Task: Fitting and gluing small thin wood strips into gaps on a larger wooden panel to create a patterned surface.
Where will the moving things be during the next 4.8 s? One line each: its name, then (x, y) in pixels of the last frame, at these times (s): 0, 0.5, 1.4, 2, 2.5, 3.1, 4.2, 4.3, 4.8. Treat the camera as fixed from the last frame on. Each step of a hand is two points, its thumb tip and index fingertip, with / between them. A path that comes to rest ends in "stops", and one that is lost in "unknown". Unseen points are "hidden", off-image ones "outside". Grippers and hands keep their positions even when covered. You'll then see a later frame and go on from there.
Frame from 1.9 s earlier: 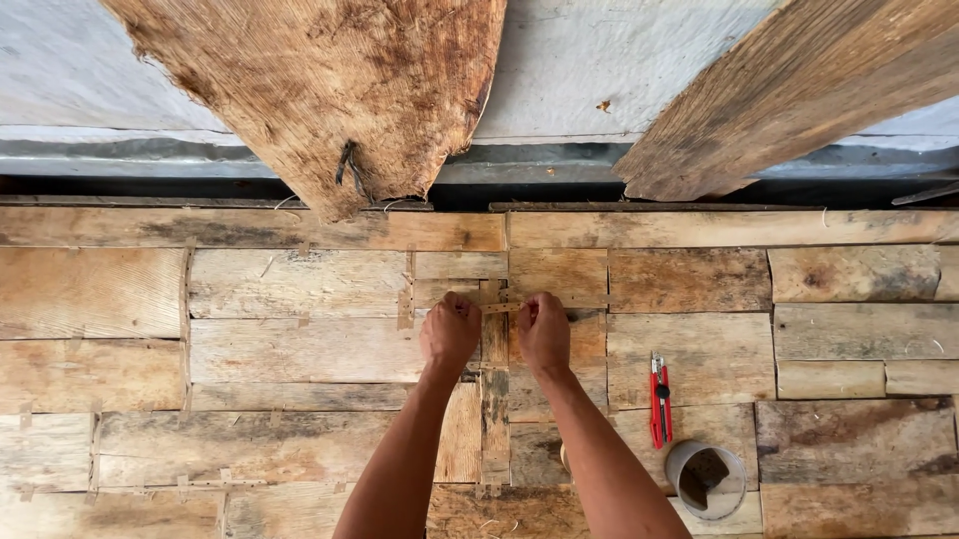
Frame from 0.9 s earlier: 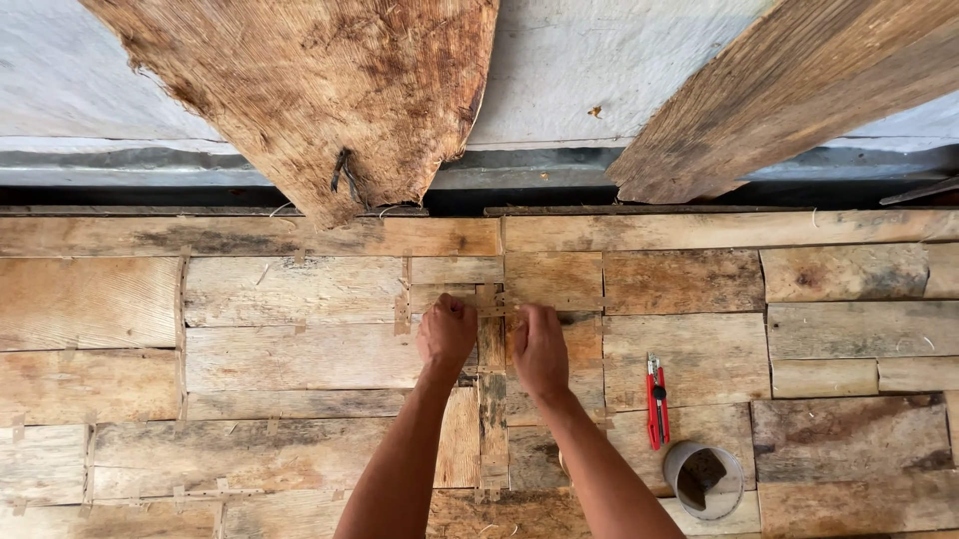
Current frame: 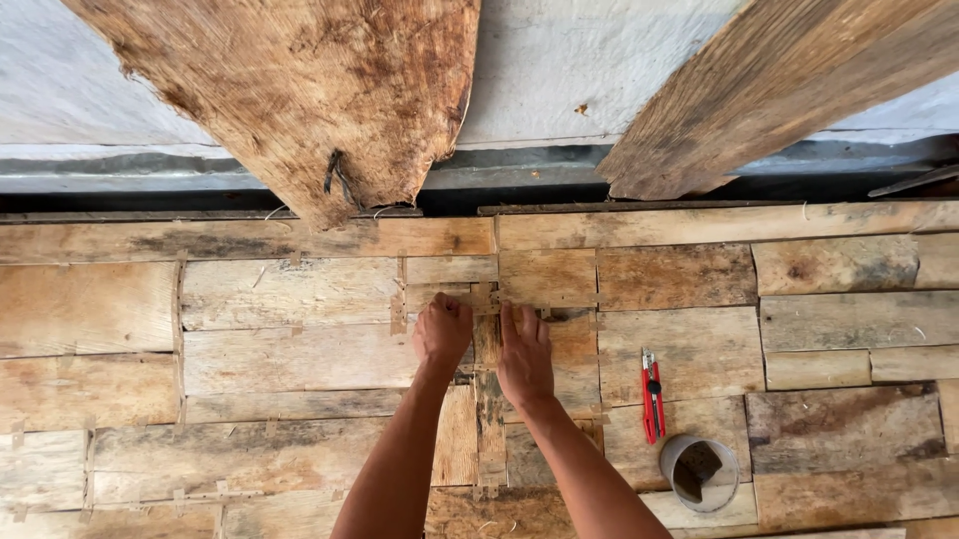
strip of brown paper tape: (485, 307) (481, 308) (483, 311) (488, 321) (482, 332) (471, 341) (498, 468) (501, 470) (502, 489)
left hand: (462, 308)/(460, 313) (463, 310)/(457, 313) (468, 314)/(460, 318) (478, 330)/(477, 336) (472, 350)/(468, 356) (459, 358)/(461, 363) (485, 471)/(480, 477) (489, 480)/(484, 485) (488, 487)/(489, 482)
right hand: (515, 354)/(510, 305) (511, 351)/(496, 303) (491, 309)/(503, 323) (493, 307)/(500, 317) (495, 303)/(503, 314) (501, 292)/(507, 308) (523, 463)/(515, 451) (522, 470)/(514, 457) (516, 490)/(519, 490)

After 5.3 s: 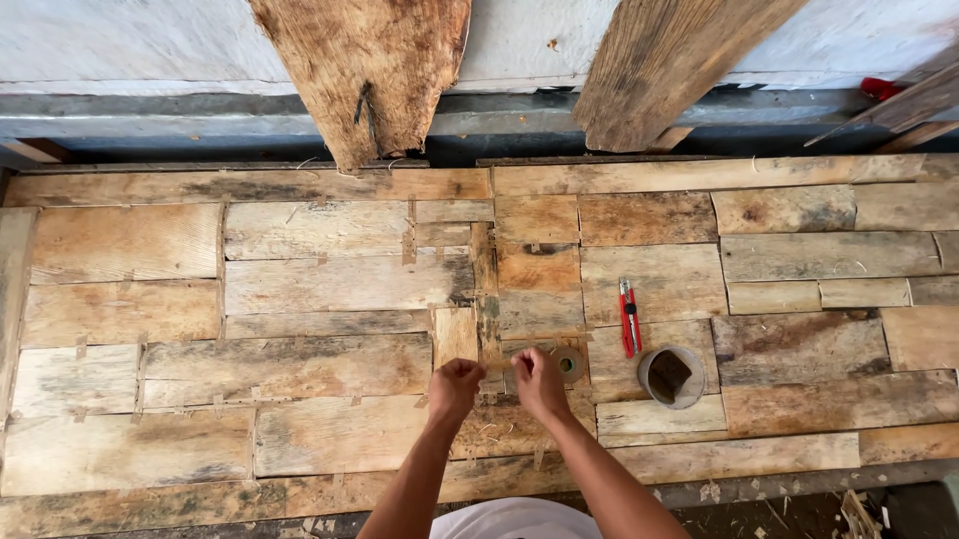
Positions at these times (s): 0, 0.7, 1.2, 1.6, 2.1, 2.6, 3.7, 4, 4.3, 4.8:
strip of brown paper tape: (498, 365) (489, 341) (488, 341) (491, 342) (489, 338) (488, 343) (491, 342) (489, 364) (466, 360) (443, 358)
left hand: (484, 369)/(483, 373) (474, 344)/(465, 343) (470, 343)/(461, 338) (471, 344)/(463, 341) (472, 340)/(471, 338) (474, 340)/(469, 338) (483, 353)/(482, 357) (491, 370)/(490, 373) (464, 360)/(465, 362) (439, 364)/(442, 365)
right hand: (514, 361)/(516, 367) (504, 336)/(509, 340) (502, 337)/(511, 342) (513, 329)/(523, 333) (496, 331)/(519, 331) (493, 336)/(520, 332) (491, 334)/(516, 332) (490, 336)/(517, 331) (497, 330)/(514, 333) (499, 338)/(518, 336)

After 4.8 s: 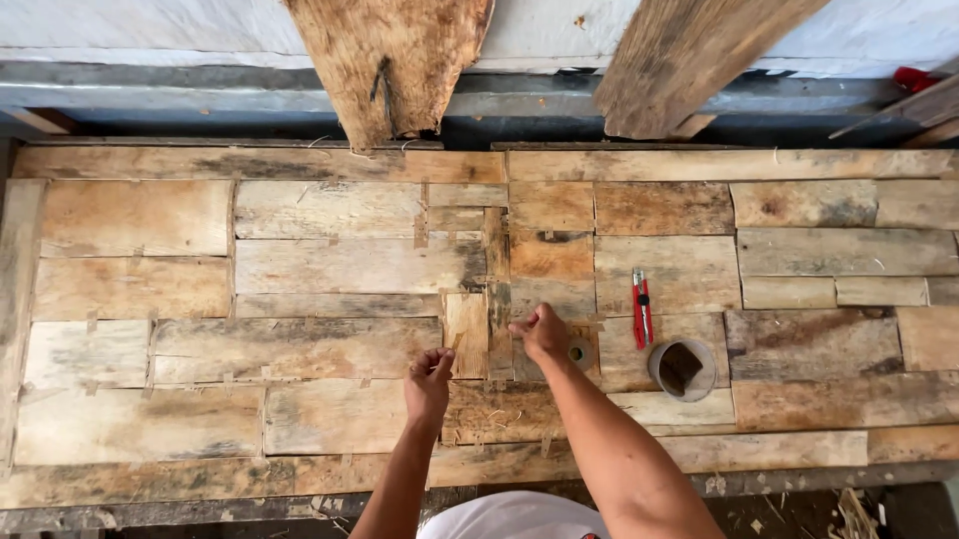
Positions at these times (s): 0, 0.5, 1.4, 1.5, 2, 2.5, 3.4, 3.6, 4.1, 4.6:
strip of brown paper tape: (454, 346) (446, 373) (582, 414) (593, 412) (675, 375) (677, 373) (567, 411) (541, 409) (516, 385) (514, 384)
left hand: (450, 352)/(453, 352) (441, 381)/(444, 382) (573, 414)/(571, 413) (584, 410)/(579, 407) (670, 410)/(661, 394) (678, 404)/(673, 372) (554, 416)/(555, 417) (530, 413)/(529, 418) (501, 384)/(498, 388) (499, 381)/(495, 384)
right hand: (510, 327)/(530, 326) (516, 315)/(530, 320) (594, 414)/(593, 420) (605, 413)/(604, 419) (690, 369)/(685, 383) (682, 367)/(681, 373) (581, 408)/(579, 414) (555, 405)/(554, 410) (528, 382)/(530, 380) (529, 381)/(530, 378)

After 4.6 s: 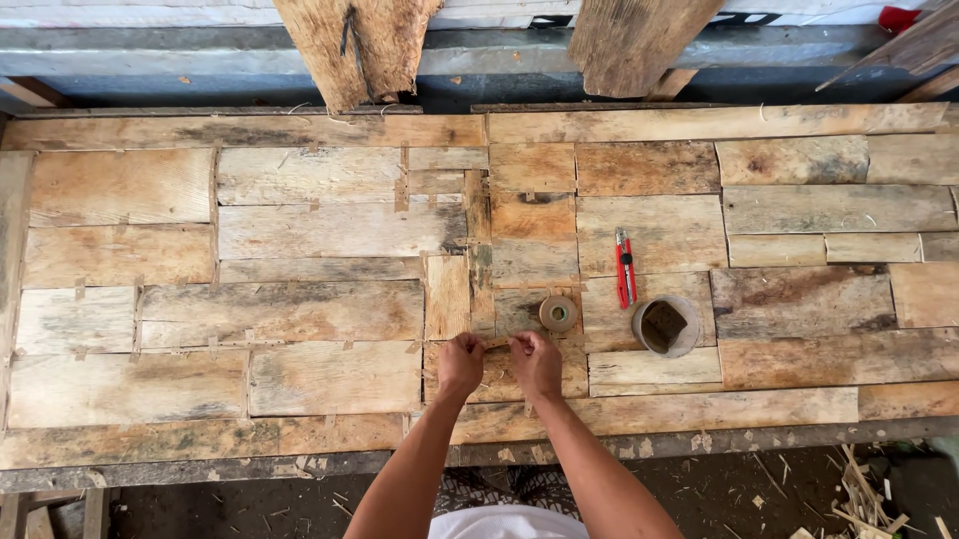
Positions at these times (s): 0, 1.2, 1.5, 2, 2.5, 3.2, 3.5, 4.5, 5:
left hand: (483, 341)/(480, 345) (482, 338)/(479, 342) (483, 340)/(480, 346) (484, 339)/(480, 342) (486, 336)/(480, 340) (474, 337)/(468, 336) (495, 374)/(488, 336) (499, 374)/(491, 336) (506, 378)/(480, 336)
right hand: (511, 338)/(513, 336) (505, 337)/(509, 347) (506, 339)/(511, 348) (506, 339)/(514, 348) (507, 339)/(514, 347) (509, 337)/(522, 338) (523, 354)/(524, 342) (518, 385)/(502, 336) (531, 379)/(517, 333)

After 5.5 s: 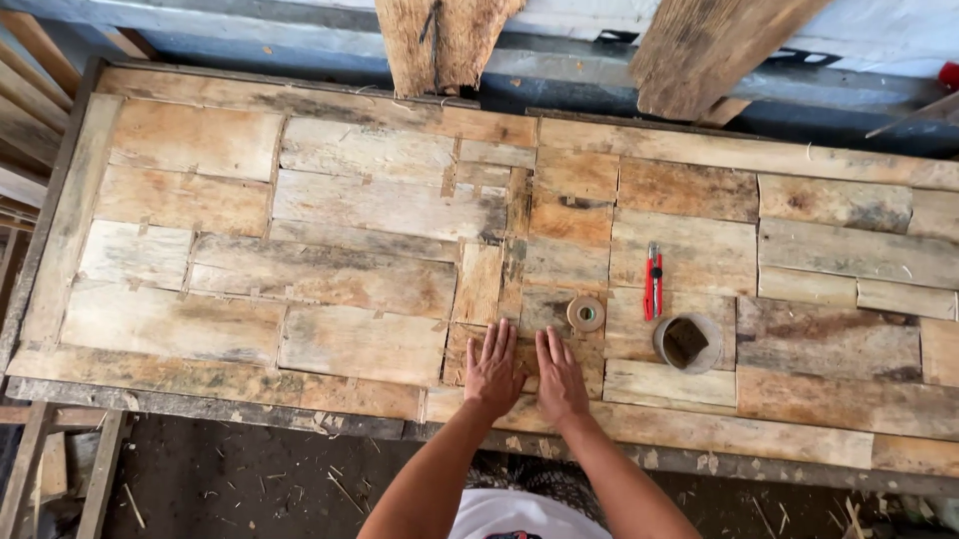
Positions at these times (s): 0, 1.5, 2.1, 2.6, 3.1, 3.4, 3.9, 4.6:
left hand: (527, 376)/(512, 333) (540, 378)/(517, 328) (534, 372)/(520, 327) (533, 373)/(514, 327) (533, 378)/(518, 330) (529, 378)/(523, 329) (524, 379)/(524, 331) (579, 354)/(576, 351)
right hand: (562, 380)/(542, 332) (561, 380)/(555, 330) (565, 380)/(547, 330) (552, 380)/(544, 332) (562, 389)/(543, 337) (560, 386)/(540, 335) (562, 383)/(542, 334) (583, 364)/(584, 361)

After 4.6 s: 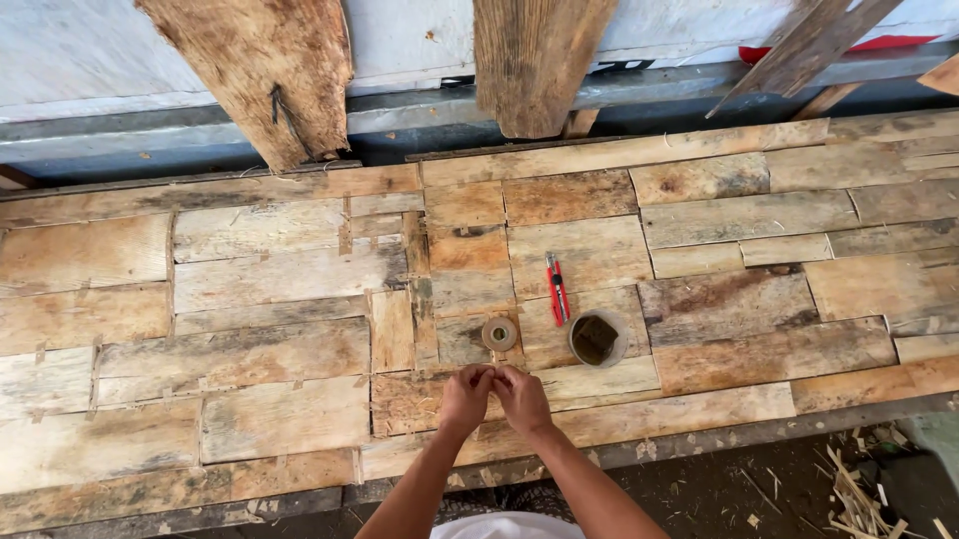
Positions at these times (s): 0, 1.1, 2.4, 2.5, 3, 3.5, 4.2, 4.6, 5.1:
roll of brown paper tape: (499, 334) (499, 333) (591, 297) (596, 293) (614, 295) (613, 299) (598, 289) (613, 283) (621, 298)
clear plastic cup with dark sponge: (598, 338) (598, 338) (617, 259) (619, 254) (642, 241) stops
left hand: (489, 371)/(489, 368) (513, 358)/(500, 318) (594, 278)/(585, 279) (600, 275)/(592, 281) (616, 284)/(596, 290) (630, 305)/(608, 292) (624, 284)/(602, 293) (640, 274)/(605, 281) (634, 290)/(619, 309)
right hand: (492, 379)/(493, 376) (546, 357)/(551, 357) (639, 266)/(635, 267) (640, 263)/(637, 261) (625, 301)/(613, 275) (632, 284)/(623, 283) (697, 267)/(697, 266) (686, 251)/(685, 246) (641, 277)/(646, 277)

